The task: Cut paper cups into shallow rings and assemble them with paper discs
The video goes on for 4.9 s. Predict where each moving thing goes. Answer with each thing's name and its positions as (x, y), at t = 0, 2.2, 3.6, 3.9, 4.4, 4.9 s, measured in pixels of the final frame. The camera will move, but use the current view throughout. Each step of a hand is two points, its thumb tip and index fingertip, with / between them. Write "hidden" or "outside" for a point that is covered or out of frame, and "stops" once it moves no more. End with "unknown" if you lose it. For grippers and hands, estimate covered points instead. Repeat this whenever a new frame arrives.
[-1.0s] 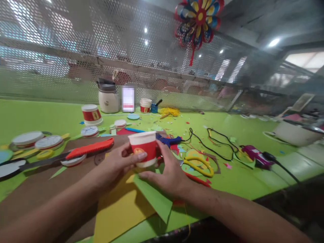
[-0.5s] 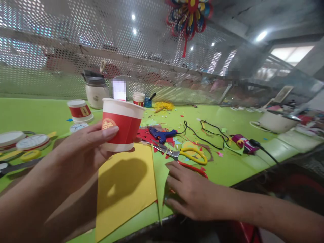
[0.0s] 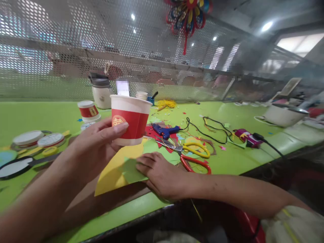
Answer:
red and white paper cup: (130, 120) hidden (131, 140) stops
large scissors with red and yellow handles: (184, 153) (211, 132) (175, 152) stops
light green paper sheet: (144, 162) (141, 170) stops
yellow paper sheet: (119, 169) (104, 182) stops
right hand: (142, 185)/(136, 169) (208, 146)/(194, 141) (175, 163)/(166, 156) (174, 163)/(163, 155) (175, 163)/(165, 157) (170, 164)/(170, 164)

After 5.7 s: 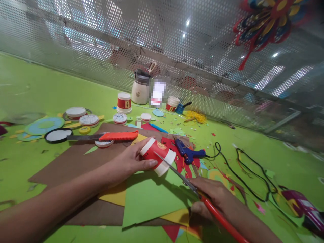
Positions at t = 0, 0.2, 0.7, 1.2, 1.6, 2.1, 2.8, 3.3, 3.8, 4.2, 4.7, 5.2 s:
red and white paper cup: (158, 156) (158, 156) (161, 156) (162, 158) (161, 152) (165, 150) (161, 145) (159, 143) (159, 143) (159, 144) (160, 146) (161, 142)
large scissors with red and yellow handles: (199, 194) (200, 195) (201, 193) (202, 196) (208, 192) (213, 191) (222, 188) (210, 186) (208, 187) (207, 188) (203, 186) (195, 183)
left hand: (160, 162)/(165, 146) (161, 162)/(164, 144) (153, 147)/(161, 141) (154, 147)/(161, 144) (152, 147)/(154, 139) (155, 154)/(158, 137) (156, 152)/(153, 139) (158, 150)/(154, 136) (158, 150)/(153, 138) (157, 148)/(153, 135) (160, 151)/(156, 138) (161, 149)/(158, 136)
right hand: (190, 208)/(186, 198) (189, 207)/(186, 199) (191, 206)/(190, 202) (191, 208)/(190, 204) (203, 202)/(200, 205) (206, 205)/(195, 180) (214, 203)/(208, 173) (198, 201)/(199, 184) (197, 199)/(195, 179) (196, 201)/(193, 175) (191, 198)/(190, 178) (187, 198)/(190, 171)

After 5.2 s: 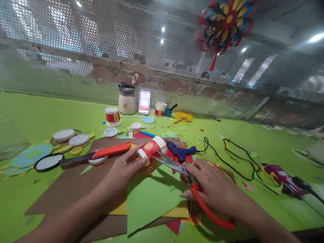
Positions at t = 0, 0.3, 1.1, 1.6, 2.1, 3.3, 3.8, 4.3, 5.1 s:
large scissors with red and yellow handles: (189, 179) (185, 180) (181, 183) (183, 186) stops
left hand: (152, 155)/(150, 144) (150, 158)/(151, 146) (150, 158)/(149, 148) (148, 155)/(147, 146) (150, 158)/(142, 145) (149, 155)/(153, 149) (148, 155)/(152, 148) (151, 156)/(151, 146) (153, 159)/(148, 145)
right hand: (183, 194)/(184, 169) (178, 196)/(179, 173) (180, 184)/(175, 174) (187, 185)/(175, 174) (186, 187)/(174, 177) (187, 187)/(175, 175) (185, 187)/(175, 179) (181, 187)/(174, 176) (179, 189)/(172, 178)

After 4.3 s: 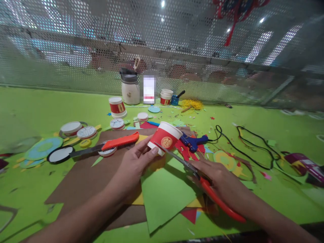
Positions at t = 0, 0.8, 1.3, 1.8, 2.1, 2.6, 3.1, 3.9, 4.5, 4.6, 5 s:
left hand: (162, 147)/(160, 135) (164, 150)/(156, 135) (157, 143)/(154, 134) (160, 146)/(156, 136) (161, 147)/(155, 136) (164, 150)/(156, 136) (165, 150)/(159, 139) (161, 148)/(158, 138) (155, 143)/(156, 136) (156, 143)/(156, 137) (159, 145)/(162, 141)

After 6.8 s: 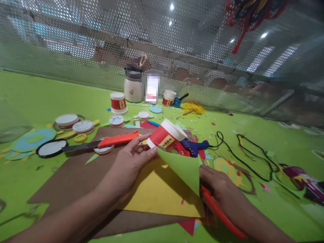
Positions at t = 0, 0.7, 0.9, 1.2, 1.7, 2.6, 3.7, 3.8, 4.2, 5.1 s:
red and white paper cup: (166, 136) (165, 138) (166, 138) (165, 138) (172, 134) (168, 136) (172, 141) (172, 140) (168, 138) (170, 140)
large scissors with red and yellow handles: (204, 189) (195, 183) (194, 182) (192, 181) (207, 173) (205, 176) (211, 183) (210, 183) (205, 179) (205, 181)
left hand: (161, 146)/(154, 135) (159, 148)/(155, 134) (157, 150)/(155, 132) (157, 150)/(155, 131) (165, 149)/(158, 133) (173, 151)/(161, 131) (169, 154)/(166, 134) (169, 153)/(165, 134) (168, 153)/(157, 131) (170, 155)/(155, 133)
right hand: (199, 188)/(184, 174) (185, 194)/(185, 170) (182, 195)/(184, 169) (180, 189)/(183, 171) (195, 186)/(191, 163) (194, 187)/(189, 164) (201, 182)/(193, 172) (202, 181)/(193, 172) (200, 183)/(190, 172) (204, 184)/(190, 172)

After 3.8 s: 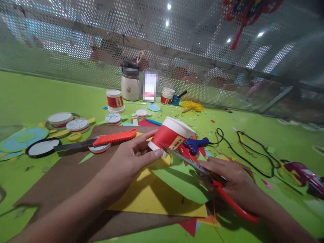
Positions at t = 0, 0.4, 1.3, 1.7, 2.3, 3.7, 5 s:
large scissors with red and yellow handles: (211, 180) (206, 177) (206, 179) (206, 181) (207, 179) (204, 176) (215, 195)
left hand: (167, 149)/(163, 131) (166, 150)/(155, 128) (167, 152)/(153, 130) (169, 152)/(156, 131) (165, 150)/(167, 138) (167, 150)/(163, 136) (163, 146)/(157, 137)

